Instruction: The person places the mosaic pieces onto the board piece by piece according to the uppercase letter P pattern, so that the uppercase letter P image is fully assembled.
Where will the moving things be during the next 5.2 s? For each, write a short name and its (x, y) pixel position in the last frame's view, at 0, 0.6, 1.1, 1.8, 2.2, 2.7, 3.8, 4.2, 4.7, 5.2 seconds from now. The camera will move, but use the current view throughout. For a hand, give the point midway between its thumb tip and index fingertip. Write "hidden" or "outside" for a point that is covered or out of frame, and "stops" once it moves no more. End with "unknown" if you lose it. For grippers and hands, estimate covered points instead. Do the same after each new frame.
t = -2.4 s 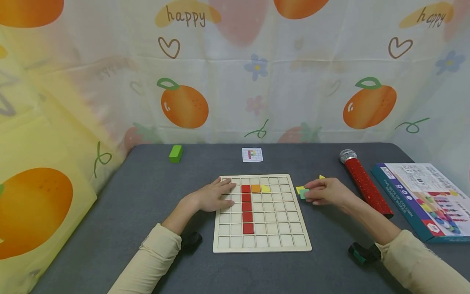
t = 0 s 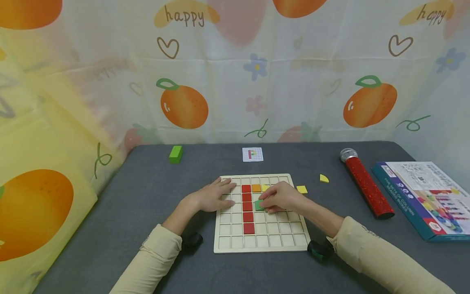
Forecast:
yellow quarter-circle mosaic tile: (324, 178) (324, 178) (324, 178) (324, 178) (324, 178) (324, 178) (319, 176) (320, 176) (314, 178) (304, 183)
right hand: (255, 203) (255, 201) (269, 190) (303, 171) (315, 166) (318, 170) (310, 174) (311, 175) (308, 176) (299, 183)

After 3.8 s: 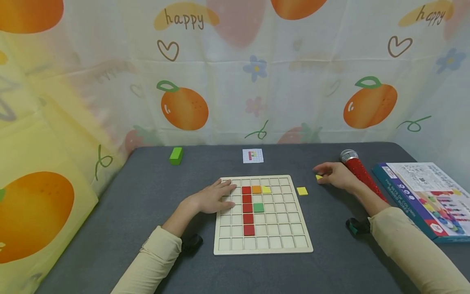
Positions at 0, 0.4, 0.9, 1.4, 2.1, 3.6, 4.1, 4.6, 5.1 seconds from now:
yellow quarter-circle mosaic tile: (319, 177) (321, 177) (315, 180) (304, 185) (291, 194) (270, 205) stops
right hand: (311, 175) (311, 176) (308, 177) (299, 184) (285, 191) (265, 202) (266, 201) (266, 200) (277, 186)

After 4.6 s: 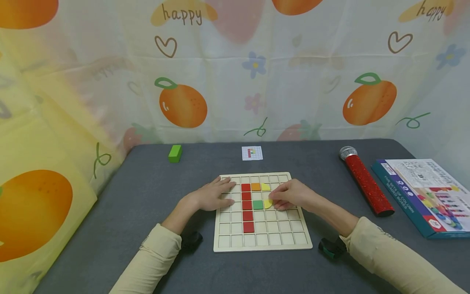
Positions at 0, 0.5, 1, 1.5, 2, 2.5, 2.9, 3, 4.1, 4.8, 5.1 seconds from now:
yellow square mosaic tile: (301, 188) (301, 188) (301, 188) (301, 188) (301, 188) (301, 188) (303, 187) (303, 187) (285, 185) (271, 192) (270, 193)
right hand: (265, 197) (276, 183) (289, 170) (291, 169) (292, 177) (293, 185) (294, 186) (294, 186) (281, 184) (267, 189) (266, 190)

